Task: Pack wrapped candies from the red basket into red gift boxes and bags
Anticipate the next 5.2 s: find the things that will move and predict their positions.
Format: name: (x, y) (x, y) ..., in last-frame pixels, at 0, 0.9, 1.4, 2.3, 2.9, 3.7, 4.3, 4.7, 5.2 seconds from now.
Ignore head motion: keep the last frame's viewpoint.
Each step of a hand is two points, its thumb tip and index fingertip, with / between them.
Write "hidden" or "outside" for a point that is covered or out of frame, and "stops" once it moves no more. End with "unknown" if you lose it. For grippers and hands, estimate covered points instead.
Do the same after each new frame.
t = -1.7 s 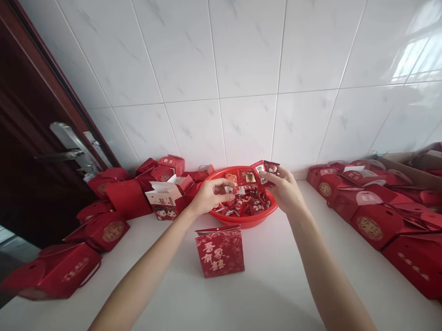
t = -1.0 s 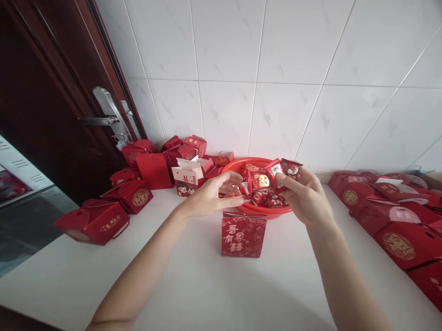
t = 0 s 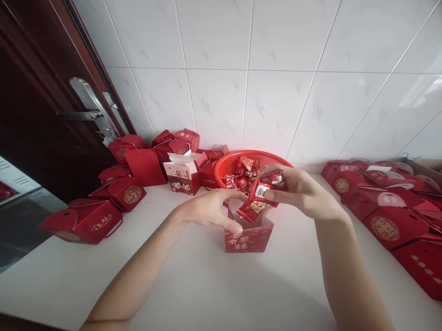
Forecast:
red floral paper gift bag: (248, 232) (249, 232) (254, 236) (250, 231) (249, 232) (247, 227) (249, 210) (251, 212) (254, 213)
handful of red wrapped candies: (258, 197) (263, 199) (271, 214) (274, 186) (260, 205) hidden hidden hidden hidden
left hand: (243, 235)/(252, 201) (245, 235)/(253, 201) (247, 255)/(265, 214) (244, 237)/(255, 206) (244, 234)/(255, 201) (235, 196)/(243, 192) (240, 183)/(241, 167) (240, 183)/(238, 173) (243, 184)/(241, 175)
right hand: (263, 193)/(256, 181) (259, 203)/(250, 196) (269, 220)/(257, 220) (271, 191)/(269, 185) (259, 210)/(251, 209) (260, 198)/(257, 175) (267, 179)/(267, 177) (265, 182)/(260, 177) (265, 176)/(261, 180)

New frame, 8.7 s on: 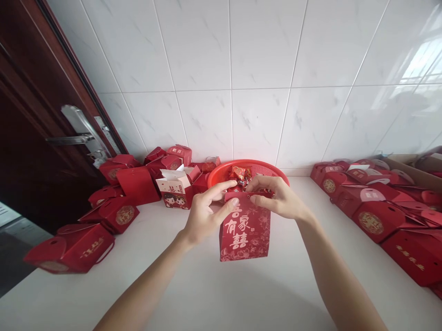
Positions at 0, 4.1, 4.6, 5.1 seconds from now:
red gift box with cord handle: (71, 248) (71, 248) (146, 249) (189, 249)
left hand: (237, 200)/(237, 183) (211, 222)/(221, 228) unknown
right hand: (251, 197)/(248, 197) (263, 261)/(254, 262) (262, 266)/(259, 273) (264, 255)/(259, 254)

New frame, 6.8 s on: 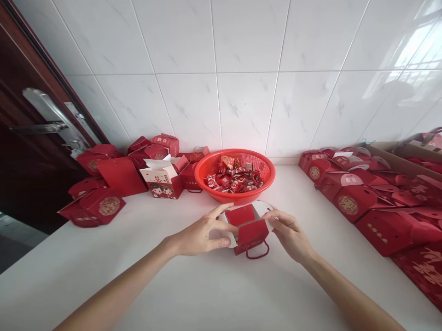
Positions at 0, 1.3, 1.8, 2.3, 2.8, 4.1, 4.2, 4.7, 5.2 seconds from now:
red gift box with cord handle: (247, 229) (238, 239) (239, 228) stops
left hand: (233, 244)/(243, 235) (229, 260)/(233, 205) (235, 250)/(231, 198) (239, 247)/(231, 199) (224, 222)/(220, 193) (247, 199)/(250, 185) (245, 192)/(246, 185) (241, 171)/(236, 162) (232, 189)/(226, 181)
right hand: (270, 216)/(263, 223) (261, 260)/(249, 213) (256, 236)/(255, 203) (258, 231)/(259, 200) (272, 216)/(264, 203) (264, 221)/(261, 222) stops

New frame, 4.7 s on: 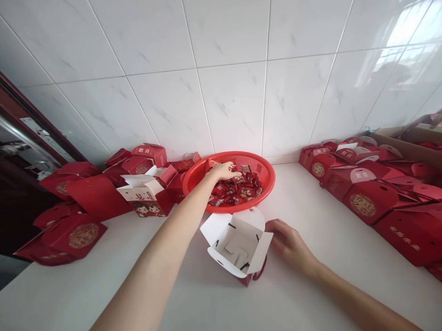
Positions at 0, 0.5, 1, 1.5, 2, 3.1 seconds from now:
left hand: (237, 176)/(230, 166) (228, 197)/(222, 188) (234, 184)/(238, 173) (233, 165)/(232, 174) (232, 184)/(230, 182) (236, 186)/(232, 181)

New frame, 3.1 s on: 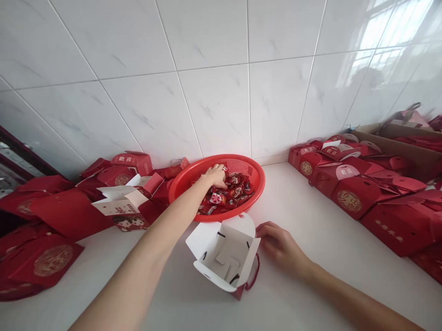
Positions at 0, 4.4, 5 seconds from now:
red and white wrapped candies: hidden (222, 165) (231, 169)
left hand: (227, 190)/(223, 185) (228, 163)/(227, 164) (222, 169)/(218, 176)
right hand: (266, 243)/(257, 243) (271, 136)/(272, 134) (226, 181)/(227, 174)

